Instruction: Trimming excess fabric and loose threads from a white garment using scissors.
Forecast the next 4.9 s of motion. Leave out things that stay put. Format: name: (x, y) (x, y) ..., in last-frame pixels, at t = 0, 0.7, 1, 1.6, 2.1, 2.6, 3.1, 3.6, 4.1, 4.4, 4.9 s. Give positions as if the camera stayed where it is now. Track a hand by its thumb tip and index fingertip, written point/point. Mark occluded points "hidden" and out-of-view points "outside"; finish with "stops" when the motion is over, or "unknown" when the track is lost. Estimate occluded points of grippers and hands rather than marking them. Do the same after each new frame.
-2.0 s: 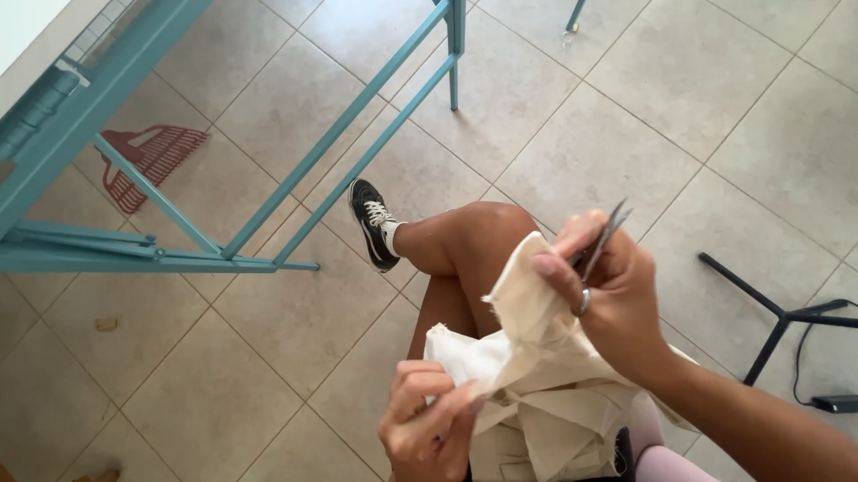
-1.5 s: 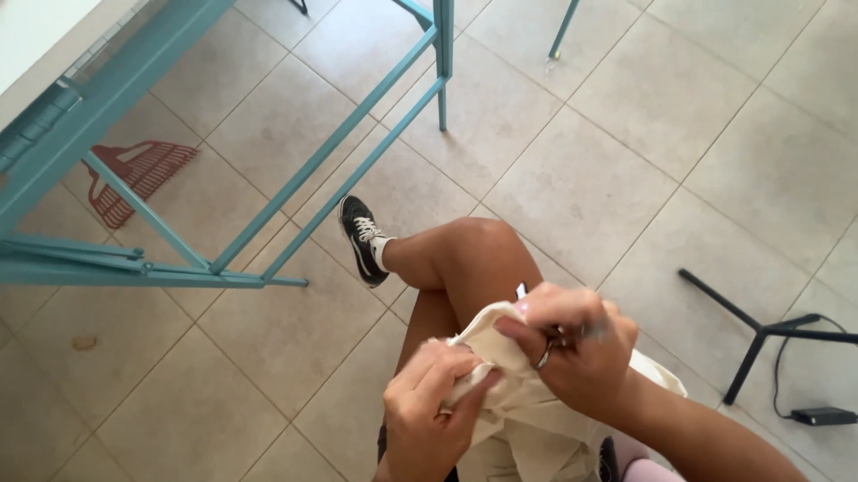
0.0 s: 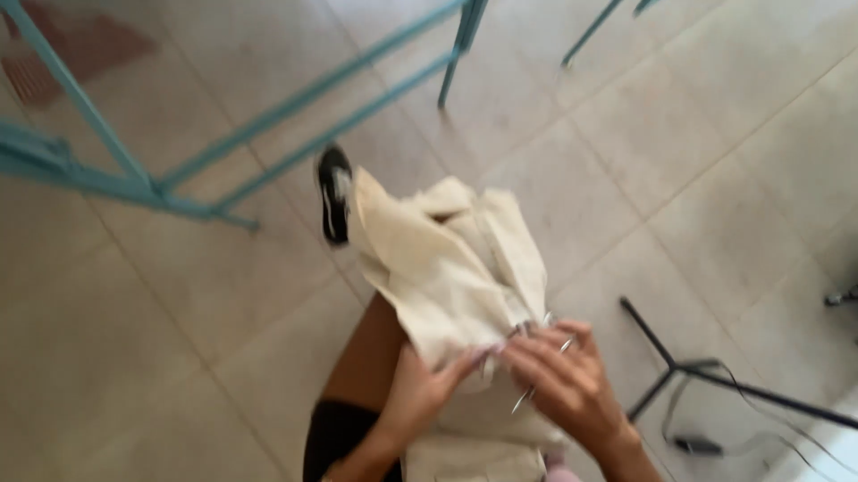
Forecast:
cream-white fabric garment: (453, 274) (463, 287) (525, 162) (491, 286) (496, 290) (489, 287) (488, 282) (486, 276) (488, 274) (488, 284) (494, 276)
small metal scissors: (534, 375) (589, 369) outside (559, 421) (524, 435) (497, 446) (496, 448) (489, 443) (494, 445) (525, 394) (554, 405)
left hand: (483, 350)/(479, 330) (532, 378)/(520, 341) (816, 68)/(762, 8) (497, 375)/(501, 349) (498, 400)/(457, 408) (474, 400)/(458, 402) (468, 394)/(460, 395) (464, 397)/(458, 400) (467, 404)/(467, 404) (470, 421)/(454, 419) (491, 369)/(487, 368)
right hand: (512, 367)/(501, 353) (555, 353)/(551, 339) (701, 282)/(686, 277) (529, 399)/(533, 401) (562, 463)/(520, 436) (467, 478)/(501, 447) outside/(485, 453) (457, 463)/(497, 459) (462, 476)/(472, 454) (498, 386)/(497, 391) (519, 398)/(523, 394)

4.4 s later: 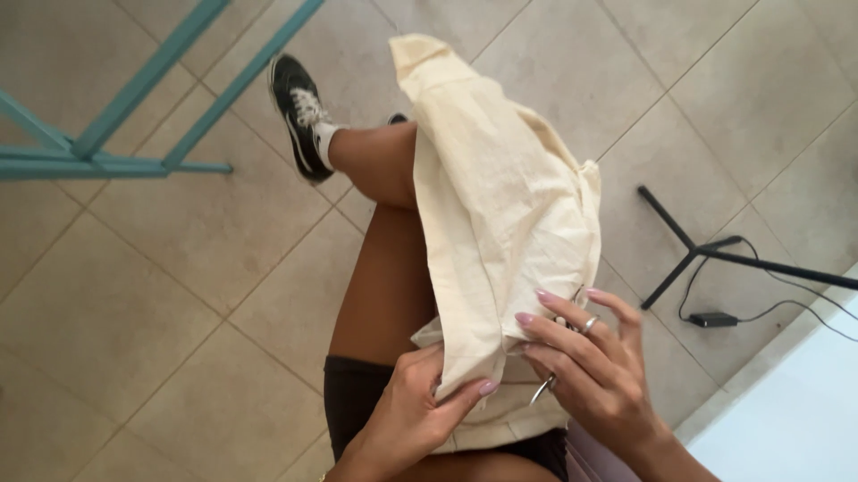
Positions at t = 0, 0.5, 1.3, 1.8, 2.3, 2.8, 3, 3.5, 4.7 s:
small metal scissors: (556, 355) (595, 371) (556, 397) (546, 384) (549, 387) (546, 380) (544, 378) (578, 364) (569, 395)
left hand: (493, 383)/(475, 378) (514, 327)/(508, 316) (538, 363)/(531, 352) (526, 362)/(515, 361) (526, 364)/(517, 353) (530, 370)/(512, 365) (528, 370)/(513, 363) (529, 372)/(505, 363) (547, 361)/(536, 349)
right hand: (524, 348)/(523, 353) (550, 365)/(556, 361) (524, 445)/(532, 379) (518, 420)/(538, 392) (524, 422)/(551, 402) (518, 415)/(552, 392) (517, 410)/(556, 388) (535, 357)/(542, 332) (537, 433)/(572, 411)

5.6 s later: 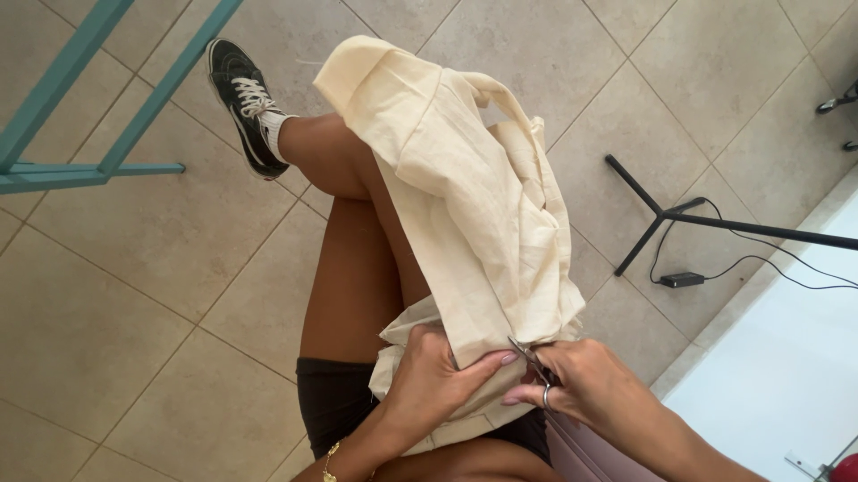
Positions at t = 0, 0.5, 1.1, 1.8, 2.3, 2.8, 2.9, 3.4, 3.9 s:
cream-white fabric garment: (469, 208) (468, 207) (471, 210) (482, 203) (445, 176) (265, 317) (377, 226) (440, 215) (450, 209)
small metal scissors: (534, 363) (533, 366) (549, 382) (561, 367) (568, 286) (578, 308) (579, 312) (588, 331) (574, 399)
left hand: (511, 354)/(501, 352) (513, 360)/(512, 351) (512, 359)/(498, 359) (454, 277)/(447, 232) (326, 160)/(337, 126) (432, 261)/(432, 166) (435, 204)/(436, 121) (532, 309)/(529, 292) (525, 287)/(516, 306)
right hand: (506, 404)/(540, 382) (502, 406)/(547, 386) (516, 426)/(535, 380) (519, 338)/(525, 327) (537, 272)/(544, 268) (573, 413)/(571, 418) (575, 386)/(577, 384) (564, 300)/(566, 298) (522, 436)/(535, 375)

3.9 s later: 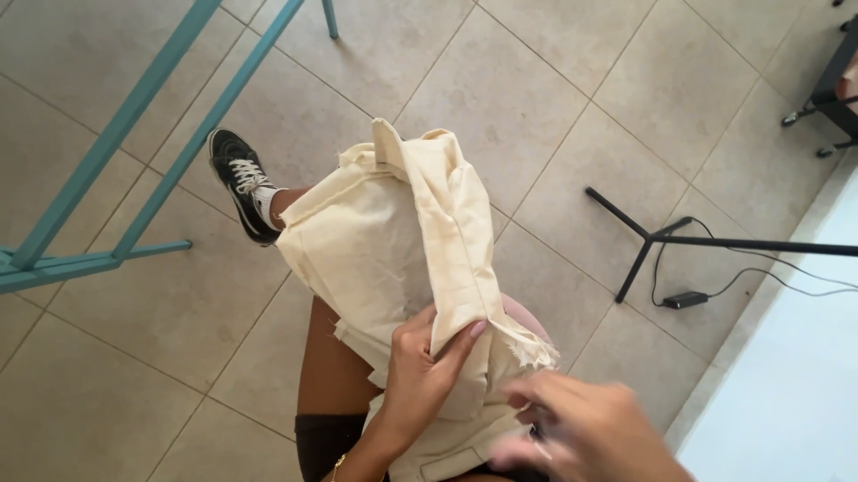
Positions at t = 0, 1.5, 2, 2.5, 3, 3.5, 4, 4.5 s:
small metal scissors: (539, 426) (522, 355) (539, 347) (564, 383) (517, 378) (518, 361) (525, 338) (538, 358)
left hand: (481, 324)/(478, 343) (489, 352)/(483, 346) (484, 346)/(483, 330) (469, 342)/(455, 349) (472, 349)/(462, 359) (475, 350)/(469, 351) (469, 341)/(474, 336) (480, 312)/(461, 313)
right hand: (491, 466)/(503, 407) (491, 393)/(532, 378) (492, 364)/(495, 315) (530, 366)/(524, 376) (480, 426)/(520, 391) (489, 406)/(533, 386) (483, 337)/(496, 329) (500, 345)/(508, 339)

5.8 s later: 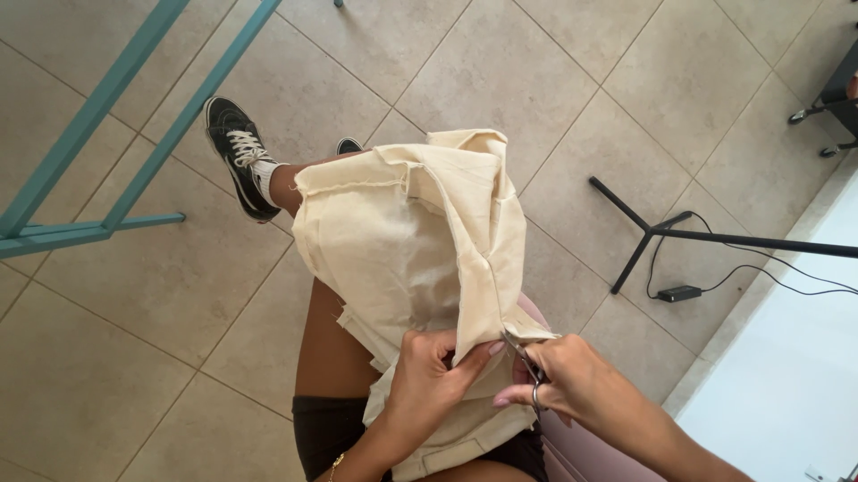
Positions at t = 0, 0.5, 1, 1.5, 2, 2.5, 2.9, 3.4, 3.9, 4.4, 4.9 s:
cream-white fabric garment: (421, 261) (420, 259) (430, 269) (433, 267) (433, 271) (433, 272) (433, 270) (432, 272) (434, 274) (436, 281) (439, 286)
small metal scissors: (526, 361) (566, 361) (581, 325) (583, 353) (529, 386) (529, 376) (527, 369) (523, 362) (573, 379) (559, 345) (586, 357)
left hand: (498, 344)/(460, 376) (496, 336)/(500, 326) (464, 330)/(447, 344) (508, 308)/(467, 351) (507, 346)/(481, 368) (506, 351)/(454, 374) (503, 350)/(448, 374) (506, 353)/(478, 373) (502, 353)/(466, 377) (467, 361)/(449, 383) (499, 328)/(459, 370)
right hand: (495, 410)/(539, 385) (521, 376)/(530, 340) (546, 306)/(553, 302) (548, 339)/(554, 329) (493, 428)/(522, 401) (495, 416)/(531, 380) (498, 413)/(527, 388) (494, 402)/(532, 380) (521, 396)/(531, 356) (529, 327)/(531, 319) (546, 357)/(564, 330)

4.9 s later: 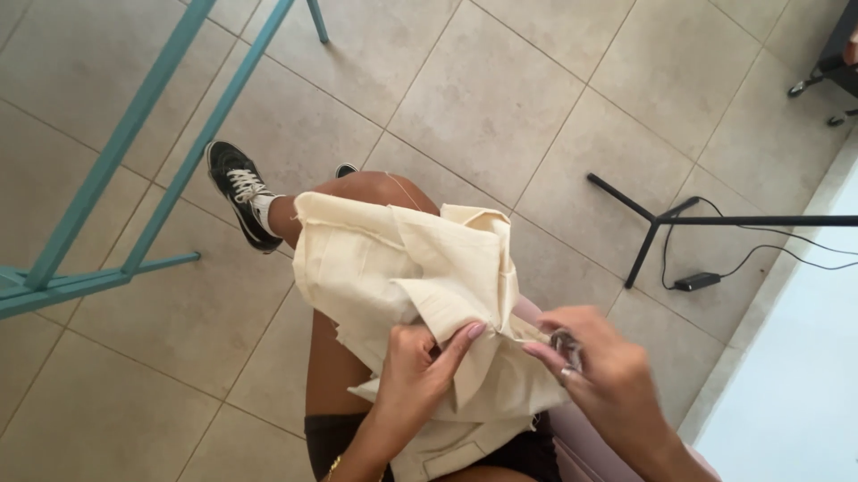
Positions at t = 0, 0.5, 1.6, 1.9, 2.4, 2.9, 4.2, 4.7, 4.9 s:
cream-white fabric garment: (418, 295) (412, 289) (414, 291) (415, 294) (415, 300) (417, 300) (417, 300) (415, 307) (414, 312)
small metal scissors: (566, 349) (522, 383) (539, 390) (523, 356) (504, 356) (551, 425) (531, 377) (533, 352) (541, 385)
left hand: (481, 330)/(444, 374) (493, 352)/(466, 378) (485, 358)/(463, 381) (464, 346)/(447, 368) (462, 339)/(445, 370) (480, 353)/(474, 342) (473, 362)/(463, 370) (453, 370)/(426, 397) (454, 336)/(404, 376)
right hand: (528, 354)/(543, 325) (495, 430)/(520, 389) (509, 428)/(531, 397) (487, 342)/(491, 331) (487, 341)/(476, 327) (507, 433)/(544, 413) (495, 386)/(505, 357) (494, 332)/(502, 319) (501, 362)/(503, 343)

